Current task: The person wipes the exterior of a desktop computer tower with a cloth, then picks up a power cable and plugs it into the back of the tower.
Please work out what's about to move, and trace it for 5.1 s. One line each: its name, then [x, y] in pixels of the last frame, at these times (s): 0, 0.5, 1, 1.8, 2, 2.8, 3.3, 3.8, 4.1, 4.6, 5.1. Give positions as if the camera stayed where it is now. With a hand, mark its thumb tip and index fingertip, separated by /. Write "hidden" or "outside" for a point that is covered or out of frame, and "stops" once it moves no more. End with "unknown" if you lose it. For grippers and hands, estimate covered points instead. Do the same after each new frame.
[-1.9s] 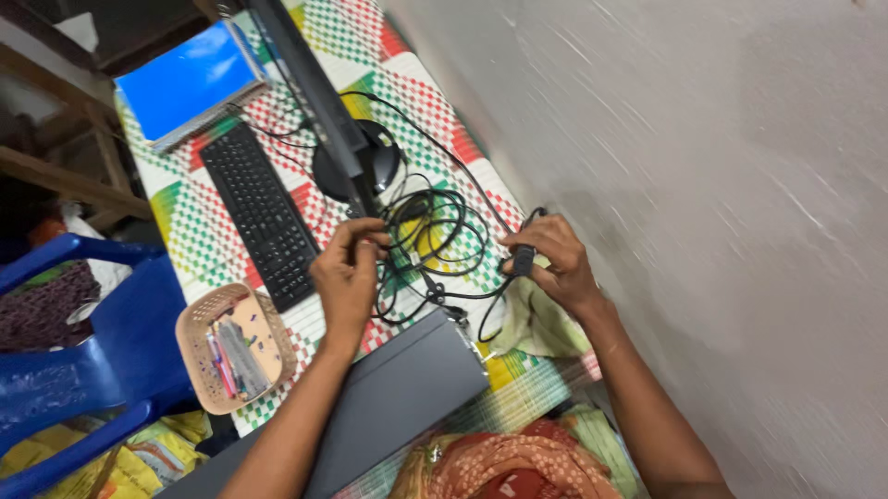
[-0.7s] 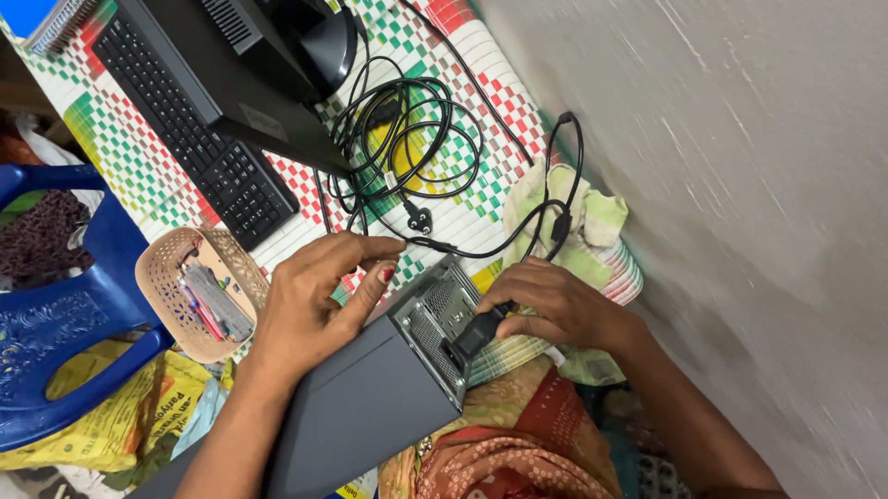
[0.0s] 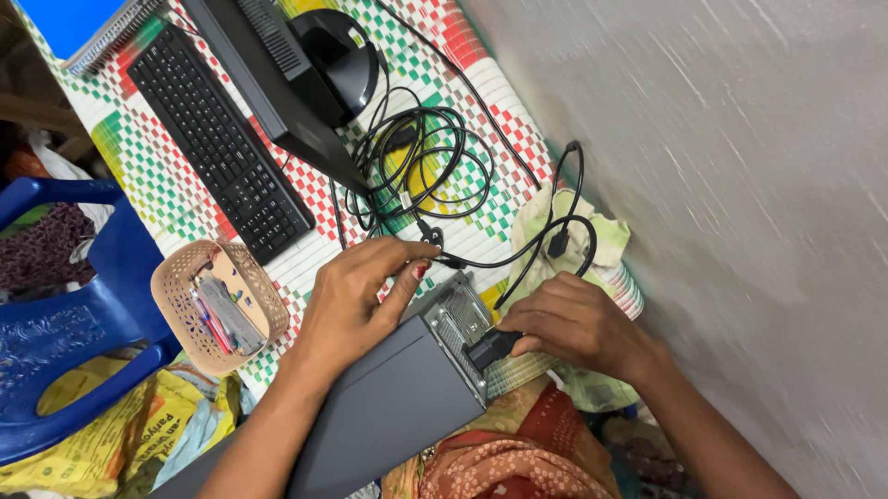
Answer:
black power cable: [555, 226] [559, 221] [577, 219] [588, 230] [594, 224] [612, 222] [616, 246] [613, 288] [604, 277] [597, 282] [494, 328]
left hand: [418, 270]/[431, 252] [415, 266]/[427, 251] [420, 260]/[431, 246] [439, 282]/[443, 272] [450, 319]/[443, 311] [439, 315]/[441, 315] [442, 315]/[444, 315] [440, 315]/[442, 315] [438, 311]/[444, 305] [449, 306]/[450, 294] [444, 306]/[448, 297]
right hand: [517, 353]/[509, 324] [515, 351]/[509, 322] [512, 359]/[501, 326] [516, 370]/[505, 337] [518, 366]/[509, 337] [528, 356]/[517, 327] [524, 361]/[511, 323] [512, 350]/[537, 342] [495, 347]/[527, 338] [482, 347]/[513, 338] [498, 349]/[504, 318]

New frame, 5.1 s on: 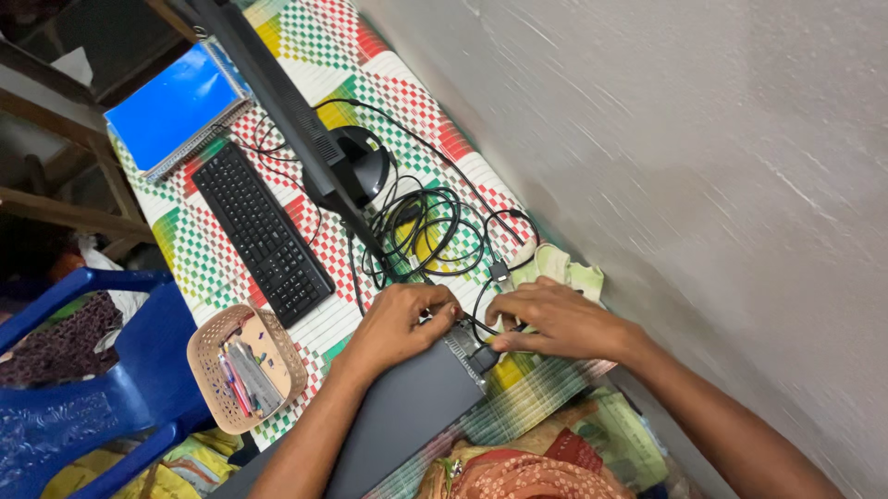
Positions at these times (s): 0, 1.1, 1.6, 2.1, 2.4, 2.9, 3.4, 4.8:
black power cable: [494, 347] [510, 329] [509, 330] [511, 331] [533, 309] [527, 318] [519, 326] [546, 327]
left hand: [450, 313]/[453, 311] [453, 304]/[453, 303] [456, 300]/[452, 301] [453, 303]/[452, 305] [451, 302]/[452, 304] [455, 299]/[454, 300] [456, 299]/[455, 298] [431, 300]/[423, 304]
right hand: [495, 350]/[500, 332] [512, 356]/[500, 326] [510, 345]/[502, 326] [514, 350]/[505, 325] [544, 256]/[537, 253] [535, 331]/[524, 315] [521, 334]/[518, 320] [512, 284]/[497, 271]

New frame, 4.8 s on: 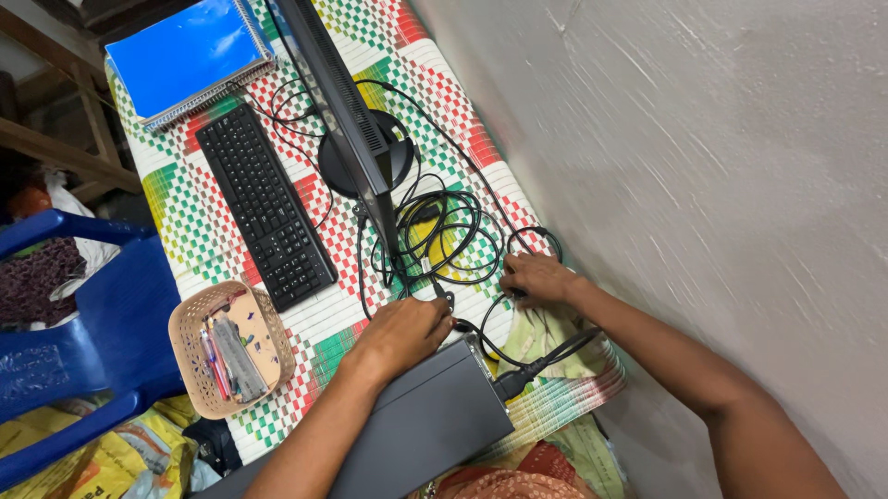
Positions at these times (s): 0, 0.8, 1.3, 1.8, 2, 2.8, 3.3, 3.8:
black power cable: [552, 356] [543, 361] [553, 360] [571, 350] [577, 347] [582, 350] [565, 351] [562, 351]
right hand: [523, 307]/[509, 291] [481, 318]/[481, 309] [476, 318]/[481, 321] [537, 242]/[535, 249] [569, 226]/[567, 234] [586, 234]/[585, 234] [529, 305]/[527, 288] [509, 326]/[506, 306]

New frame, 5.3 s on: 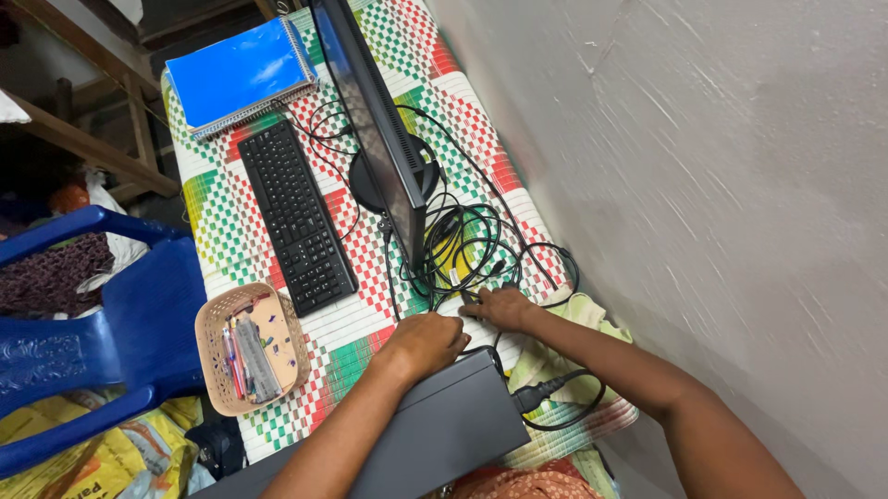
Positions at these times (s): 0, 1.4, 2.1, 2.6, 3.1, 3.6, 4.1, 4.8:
black power cable: [572, 374] [574, 378] [588, 385] stops
black VGA monitor cable: [509, 216] [509, 216] [509, 216] [560, 264] [640, 227] [585, 245] [589, 248] [584, 242]
right hand: [485, 316]/[461, 311] [510, 295]/[507, 275] [526, 339]/[516, 300] [536, 303]/[538, 306] [618, 201]/[607, 191] [568, 224]/[561, 204] [505, 254]/[514, 210] [555, 260]/[576, 211]

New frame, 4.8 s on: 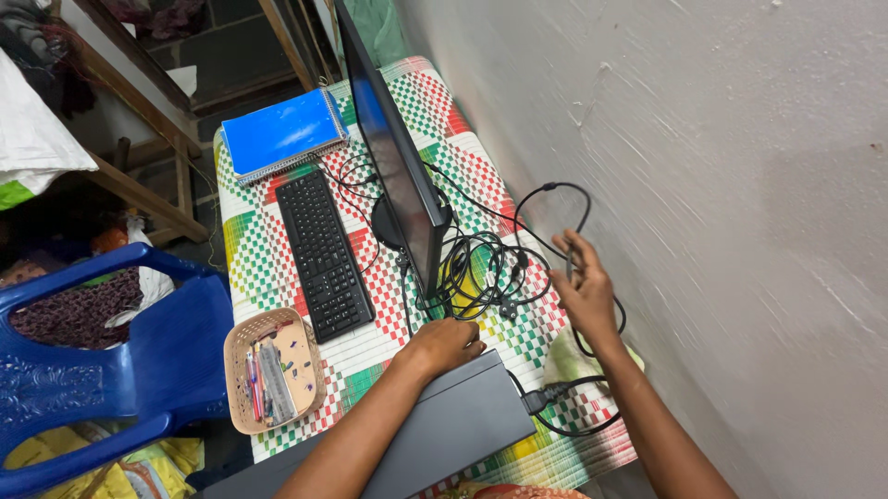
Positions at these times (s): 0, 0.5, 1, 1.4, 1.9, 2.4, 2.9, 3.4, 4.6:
black VGA monitor cable: [574, 249] [635, 263] [704, 295] [759, 362] [802, 421] [665, 343] [544, 250] [550, 235] [592, 245]
left hand: [483, 346]/[468, 347] [485, 339]/[477, 333] [489, 331]/[482, 325] [493, 326]/[491, 322] [495, 329]/[494, 320] [516, 353]/[530, 329] [511, 319]/[532, 309] [491, 309]/[512, 324] [441, 265]/[462, 276]
right hand: [552, 274]/[570, 231] [607, 295]/[630, 256] [660, 334]/[687, 298] [707, 416]/[731, 358] [735, 480]/[754, 400] [642, 385]/[666, 306] [543, 282]/[556, 216] [553, 267]/[559, 214] [642, 242]/[636, 239]

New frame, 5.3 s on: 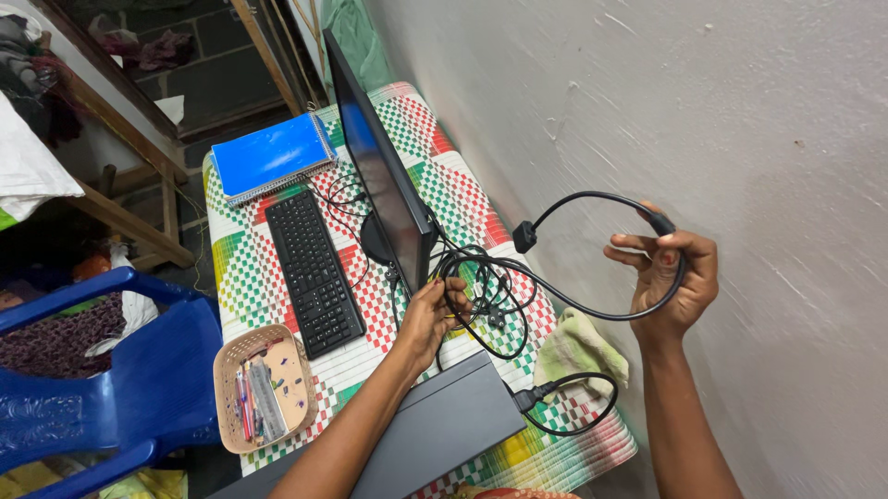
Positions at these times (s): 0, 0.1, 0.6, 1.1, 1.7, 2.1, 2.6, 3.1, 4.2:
black VGA monitor cable: [604, 315] [606, 318] [602, 334] [604, 335] [601, 342] [600, 355] [606, 356] [608, 355] [604, 370]
left hand: [441, 281]/[462, 287] [440, 281]/[462, 287] [434, 274]/[459, 280] [432, 269]/[452, 280] [426, 274]/[429, 302] [445, 292]/[470, 300] [495, 320]/[494, 286] [494, 309]/[499, 301] [476, 292]/[482, 282]
right hand: [671, 250]/[667, 239] [671, 251]/[668, 242] [654, 264]/[650, 254] [657, 268]/[654, 252] [643, 272]/[654, 261] [647, 274]/[653, 261] [666, 262]/[669, 250] [655, 263]/[664, 249] [633, 281]/[637, 264]

